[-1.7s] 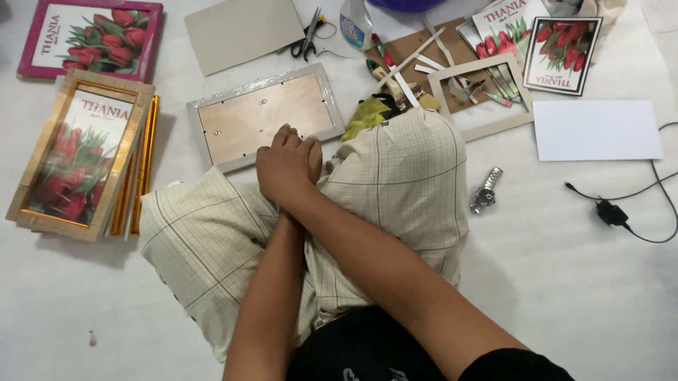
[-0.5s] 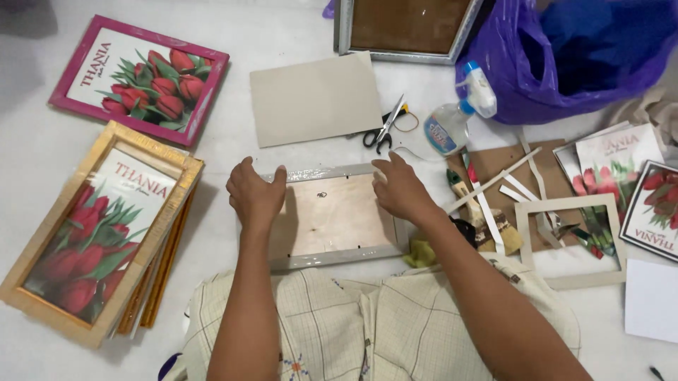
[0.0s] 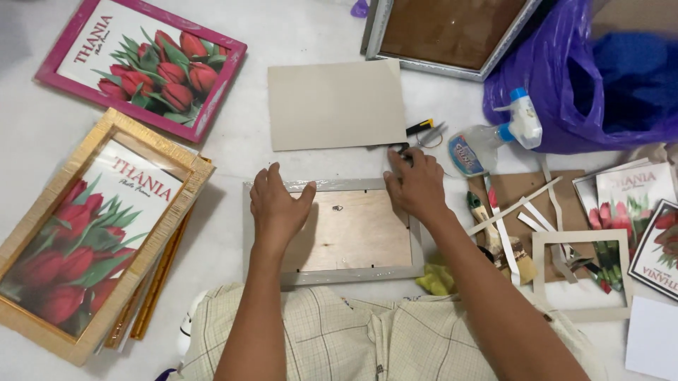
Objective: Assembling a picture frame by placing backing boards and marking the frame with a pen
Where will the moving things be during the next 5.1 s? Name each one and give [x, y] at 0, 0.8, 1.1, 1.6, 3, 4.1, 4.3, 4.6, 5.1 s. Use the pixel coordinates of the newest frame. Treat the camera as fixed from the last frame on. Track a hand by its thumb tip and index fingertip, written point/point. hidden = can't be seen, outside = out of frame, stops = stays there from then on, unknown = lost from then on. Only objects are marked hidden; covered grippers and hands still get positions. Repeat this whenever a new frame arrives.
black and yellow utility knife: [417, 128] [424, 136] [438, 156] [389, 192] [375, 229] [382, 218] [384, 222] [374, 212] [370, 214]
left hand: [312, 186]/[276, 168] [311, 176]/[274, 159] [314, 179]/[288, 164] [350, 210]/[348, 195] [359, 194]/[358, 183] [359, 192]/[360, 182] [360, 193]/[360, 183] [363, 194]/[363, 180] [356, 195]/[362, 179]
right hand: [388, 175]/[392, 156] [437, 138]/[436, 136] [458, 171]/[457, 161] [397, 198]/[402, 222] [371, 209]/[370, 218] [377, 200]/[373, 208] [378, 204]/[376, 215] [377, 212]/[375, 220] [376, 215]/[376, 222]

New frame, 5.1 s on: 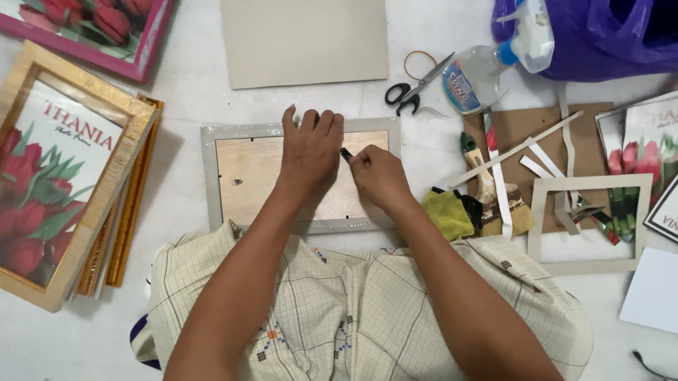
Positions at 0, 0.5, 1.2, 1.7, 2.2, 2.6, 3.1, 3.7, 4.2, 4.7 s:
silver picture frame with plywood backing: [303, 178] [302, 178] [308, 169] [326, 182] [335, 188] [347, 181] [349, 181] [348, 181] [342, 180] [335, 186]
black and yellow utility knife: [351, 159] [406, 127] [441, 179] [438, 166] [351, 186] [303, 188] [296, 184] [308, 177] [347, 181] [382, 168]
left hand: [333, 137]/[338, 118] [339, 130]/[336, 114] [235, 183]/[201, 172] [245, 190]/[208, 175] [257, 153]/[242, 118] [277, 151]/[268, 130] [279, 150]/[271, 135] [278, 150]/[271, 135] [279, 150]/[277, 132] [279, 148]/[276, 127]
right hand: [356, 161]/[358, 168] [399, 137]/[396, 128] [438, 197]/[447, 192] [432, 186]/[425, 167] [345, 180]/[344, 176] [292, 170]/[299, 171] [289, 166]/[295, 171] [299, 156]/[301, 162] [333, 158]/[336, 154] [378, 178]/[384, 160]

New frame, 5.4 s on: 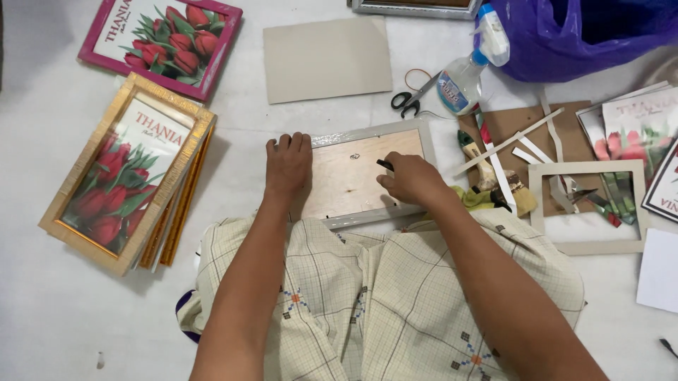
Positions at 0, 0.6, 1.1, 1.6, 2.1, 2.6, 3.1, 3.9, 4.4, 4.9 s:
silver picture frame with plywood backing: [358, 176] [357, 174] [360, 167] stops
black and yellow utility knife: [388, 166] [426, 151] [423, 159] [356, 158] [305, 158] [301, 157] [300, 156] [321, 152] [384, 185] [383, 185]
left hand: [303, 157]/[305, 139] [278, 163]/[260, 160] [282, 169]/[278, 163] [296, 167]/[278, 155] [299, 169]/[279, 156] [300, 169]/[279, 156] [300, 170]/[280, 156] [296, 165]/[278, 155] [286, 155]/[282, 160] [288, 155]/[276, 158]
right hand: [383, 179]/[390, 165] [425, 161]/[438, 153] [421, 171]/[435, 172] [353, 163]/[353, 152] [313, 162]/[307, 154] [311, 162]/[304, 156] [310, 160]/[305, 156] [321, 157]/[324, 150] [379, 191]/[383, 181] [380, 190]/[382, 178]

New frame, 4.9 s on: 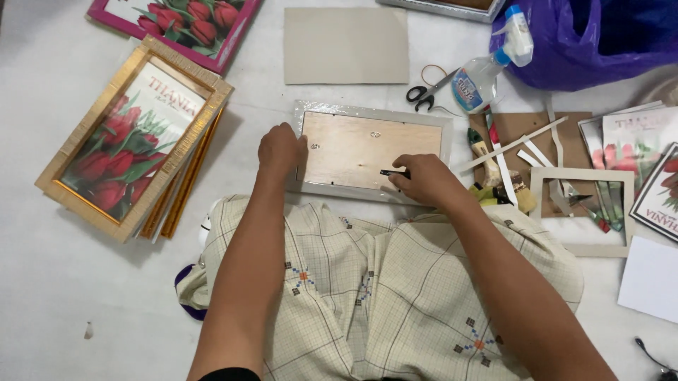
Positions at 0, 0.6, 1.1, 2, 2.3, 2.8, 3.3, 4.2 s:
black and yellow utility knife: [396, 174] [396, 179] [390, 174] [342, 176] [342, 173] [338, 175] [365, 147] [446, 151]
left hand: [300, 138]/[288, 140] [298, 136]/[290, 139] [321, 184]/[312, 160] [331, 199]/[327, 171] [335, 200]/[332, 169] [333, 193]/[332, 167] [335, 192]/[333, 174] [339, 189]/[332, 174]
right hand: [394, 177]/[396, 167] [394, 183]/[395, 172] [394, 177]/[389, 172] [347, 174]/[348, 169] [347, 175]/[346, 171] [341, 172]/[344, 170] [365, 149]/[370, 145] [448, 154]/[457, 158]

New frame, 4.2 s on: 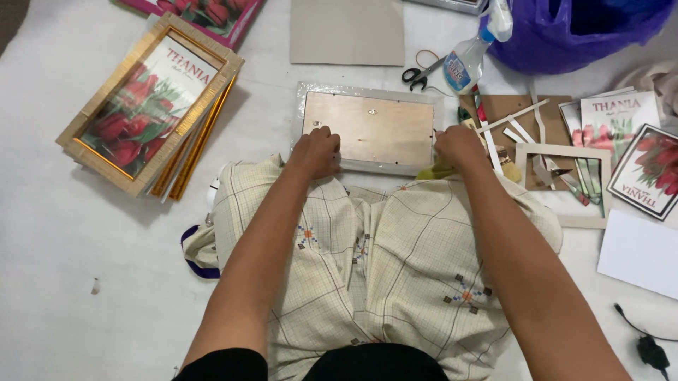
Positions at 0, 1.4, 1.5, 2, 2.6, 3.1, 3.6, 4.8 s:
silver picture frame with plywood backing: [368, 129] [355, 134] [354, 133] [353, 131] stops
black and yellow utility knife: [438, 132] [407, 144] [401, 151] [392, 153] [395, 145] [397, 146] [417, 134] [416, 134]
left hand: [337, 165]/[331, 150] [376, 180]/[378, 152] [381, 181]/[382, 155] [381, 177]/[376, 155] [381, 178]/[377, 156] [380, 174]/[380, 154] [381, 176]/[377, 160] [390, 165]/[373, 127]
right hand: [439, 133]/[448, 140] [410, 143]/[405, 141] [405, 148]/[400, 147] [399, 150]/[393, 153] [397, 152]/[387, 153] [391, 148]/[390, 153] [419, 134]/[416, 132] [431, 115]/[426, 120]

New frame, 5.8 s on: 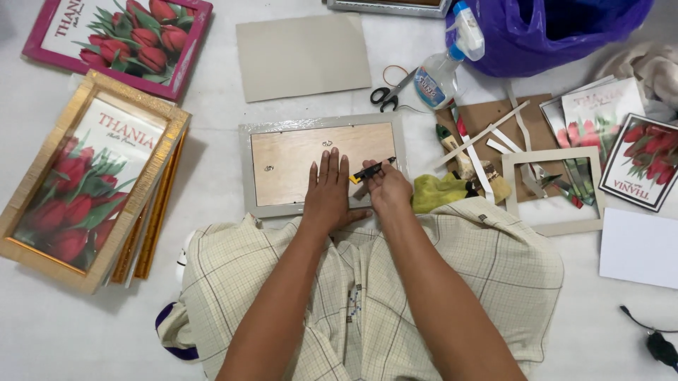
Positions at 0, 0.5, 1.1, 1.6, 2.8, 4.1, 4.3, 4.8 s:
black and yellow utility knife: [372, 170] [378, 176] [404, 150] [396, 152] [414, 117] [390, 143] [391, 143] [371, 156]
left hand: [371, 215]/[344, 158] [368, 214]/[344, 156] [373, 214]/[356, 158] [372, 215]/[355, 158] [259, 175]/[254, 180] [264, 178]/[263, 176] stops
right hand: [389, 165]/[384, 163] [393, 160]/[383, 159] [397, 157]/[414, 163] [388, 157]/[409, 159] [409, 126]/[412, 120] [389, 151]/[385, 152] [389, 150]/[386, 152] [375, 168]/[371, 162]

